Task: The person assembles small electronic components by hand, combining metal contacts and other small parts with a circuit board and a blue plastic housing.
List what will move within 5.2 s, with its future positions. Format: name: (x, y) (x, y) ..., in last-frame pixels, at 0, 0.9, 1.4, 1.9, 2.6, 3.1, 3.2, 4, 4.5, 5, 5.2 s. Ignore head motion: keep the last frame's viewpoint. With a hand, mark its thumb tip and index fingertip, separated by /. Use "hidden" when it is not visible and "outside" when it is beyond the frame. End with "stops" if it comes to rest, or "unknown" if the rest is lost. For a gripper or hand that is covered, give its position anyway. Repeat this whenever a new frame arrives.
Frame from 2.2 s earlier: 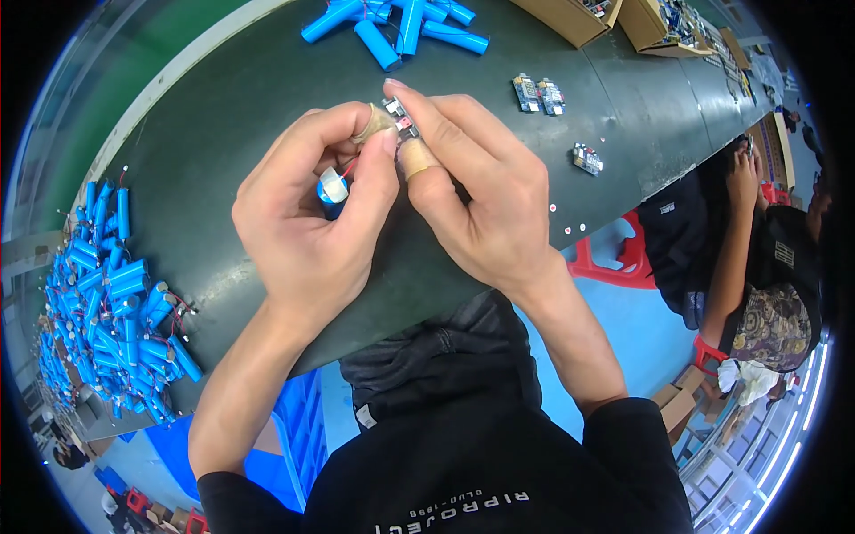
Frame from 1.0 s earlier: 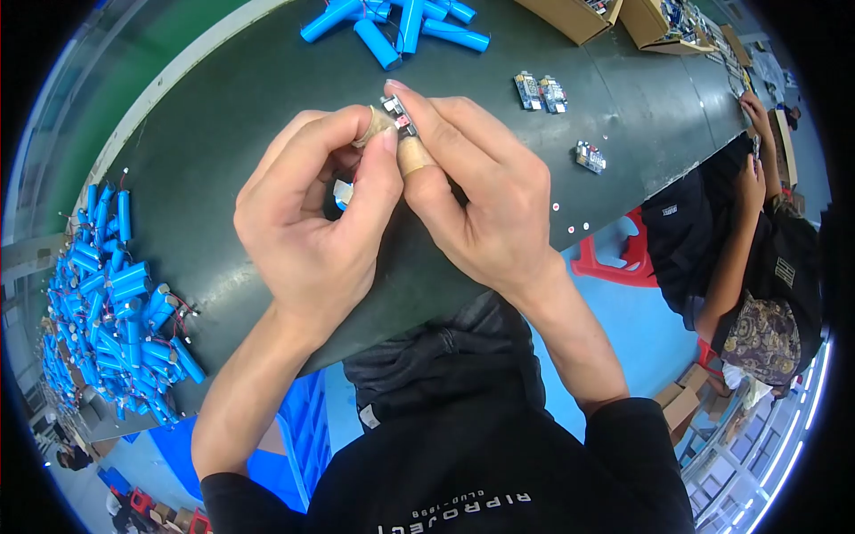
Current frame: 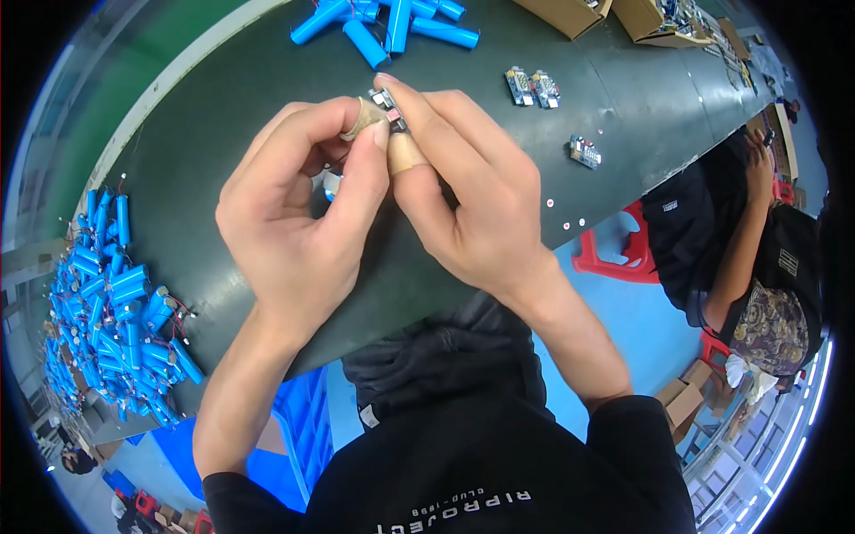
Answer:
blue cylindrical battery with wire lead: (329, 188) (337, 187) (341, 207) (352, 186) (313, 168) (319, 185) (322, 188) (335, 195) stops
small circuit board: (389, 109) (396, 119) (435, 159) (451, 165) (386, 112) (384, 118) (385, 119) (403, 132) (399, 130) stops
left hand: (375, 141)/(365, 112) (379, 149)/(364, 126) (402, 166)/(402, 145) (410, 164)/(427, 164) (361, 129)/(355, 117) (374, 145)/(355, 124) (370, 146)/(355, 127) (386, 157)/(366, 133) stops
right hand: (405, 147)/(381, 86) (408, 147)/(388, 86) (449, 104)/(439, 163) (459, 102)/(433, 160) (405, 141)/(386, 111) (398, 152)/(380, 98) (394, 156)/(378, 99) (405, 159)/(393, 100) (405, 159)/(394, 96) unknown

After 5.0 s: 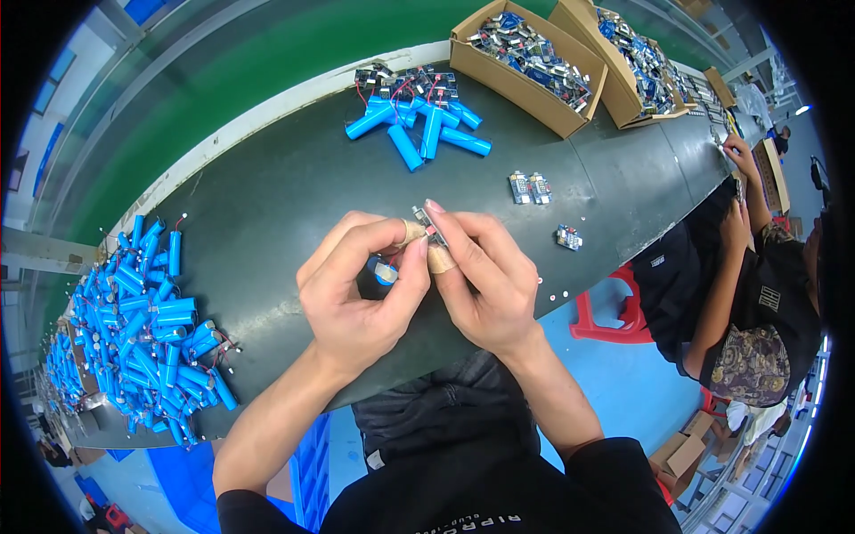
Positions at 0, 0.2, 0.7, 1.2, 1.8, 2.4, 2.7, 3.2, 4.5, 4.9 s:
blue cylindrical battery with wire lead: (383, 271) (383, 272) (382, 269) (383, 270) (386, 274) (383, 272) (383, 272) (387, 270) (419, 126) (419, 126)
left hand: (418, 245)/(408, 229) (417, 246)/(409, 230) (419, 245)/(408, 231) (420, 245)/(409, 231) (421, 249)/(410, 232) (418, 246)/(407, 233) (420, 247)/(407, 237) (423, 248)/(411, 238) (338, 174)/(326, 156) (131, 223)/(122, 211)

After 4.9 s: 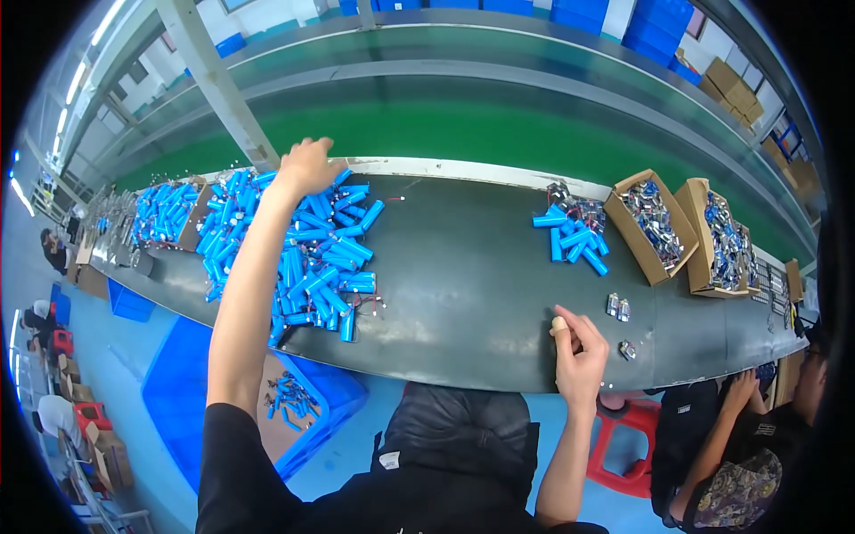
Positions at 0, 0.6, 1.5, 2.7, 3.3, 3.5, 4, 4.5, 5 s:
blue cylindrical battery with wire lead: (338, 179) (364, 169) (573, 322) (525, 305) (524, 299) (523, 299) (539, 303) (525, 302) (523, 298)
small circuit board: (612, 304) (612, 304) hidden (616, 305) (596, 300) (591, 292) (593, 293) (593, 293) (582, 300)
left hand: (337, 167)/(333, 153) (352, 131)/(359, 118) (580, 330)/(595, 282) (558, 308)/(558, 303) (558, 302)/(558, 296) (556, 302)/(558, 293) (560, 305)/(563, 296) (556, 299)/(556, 290) (556, 296)/(554, 288)
right hand: (562, 324)/(558, 311) (562, 326)/(560, 314) (600, 308)/(609, 286) (620, 312)/(624, 288) (586, 307)/(597, 291) (582, 309)/(587, 295) (579, 309)/(577, 303) (606, 300)/(600, 282) (572, 313)/(578, 293)

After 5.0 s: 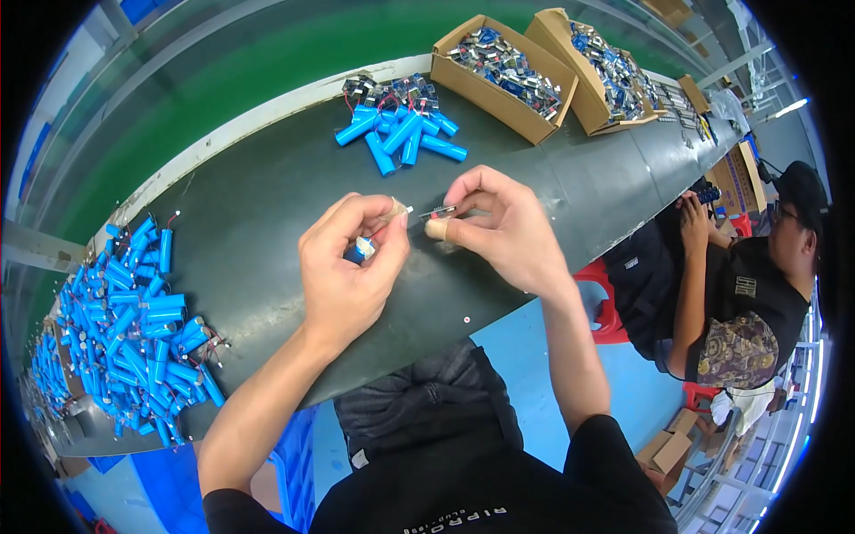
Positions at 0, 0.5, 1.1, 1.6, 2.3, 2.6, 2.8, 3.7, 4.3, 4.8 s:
blue cylindrical battery with wire lead: (359, 250) (353, 249) (357, 255) (354, 258) (354, 255) (354, 254) (355, 255) (363, 265) stops
small circuit board: (440, 212) (407, 219) (415, 212) (408, 213) (404, 215) (407, 211) (412, 213) (415, 221) stops
right hand: (438, 229)/(435, 200) (412, 237)/(397, 206) (418, 232)/(412, 194) (412, 233)/(404, 197) (410, 234)/(404, 205) (410, 235)/(406, 198) (415, 235)/(406, 193) (430, 236)/(410, 203) (419, 235)/(408, 200) (410, 245)/(411, 205)

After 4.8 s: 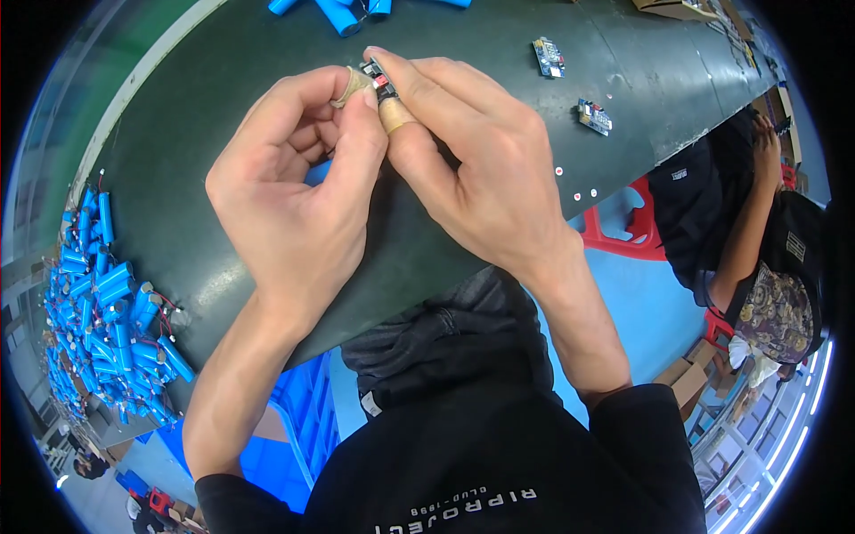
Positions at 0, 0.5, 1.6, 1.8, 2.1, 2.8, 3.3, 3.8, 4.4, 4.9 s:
blue cylindrical battery with wire lead: (318, 172) (312, 179) (327, 174) (330, 176) (337, 180) (347, 185) (351, 186) (359, 174) (356, 180) (355, 180)
small circuit board: (378, 80) (367, 90) (390, 88) (391, 89) (396, 99) (402, 104) (398, 104) (406, 89) (405, 98) (404, 96)
left hand: (367, 98)/(361, 77) (358, 96)/(354, 77) (380, 124)/(351, 94) (380, 125)/(355, 97) (383, 131)/(358, 101) (392, 134)/(367, 110) (391, 134)/(366, 110) (396, 121)/(377, 90) (401, 129)/(377, 105) (401, 132)/(369, 108)
right hand: (390, 126)/(385, 64) (381, 135)/(376, 69) (411, 121)/(386, 46) (413, 124)/(388, 50) (411, 132)/(388, 55) (416, 133)/(393, 53) (416, 136)/(387, 58) (416, 126)/(393, 52) (417, 135)/(396, 50) (425, 127)/(402, 53)

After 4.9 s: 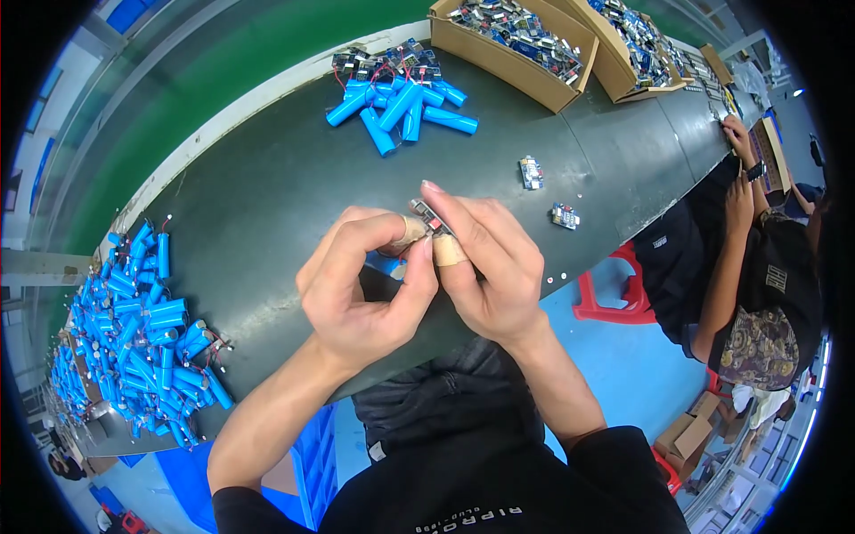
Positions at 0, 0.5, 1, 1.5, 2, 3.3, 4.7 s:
blue cylindrical battery with wire lead: (386, 266) (383, 273) (372, 260) (437, 101) stops
small circuit board: (429, 218) (418, 220) (407, 216) hidden hidden hidden hidden
blue cylindrical battery with wire lead: (163, 256) (163, 256) (163, 256) (163, 256) (163, 256) hidden (399, 255)
left hand: (426, 241)/(408, 227) (413, 238)/(406, 228) (405, 239)/(380, 226) (354, 186)/(340, 164) (150, 208)/(138, 201) (178, 211)/(176, 209) (443, 232)/(441, 224)
right hand: (441, 238)/(430, 189) (432, 241)/(418, 196) (424, 236)/(409, 186) (469, 60)/(475, 18) (465, 231)/(453, 210) (533, 211)/(522, 187) (508, 208)/(492, 203)

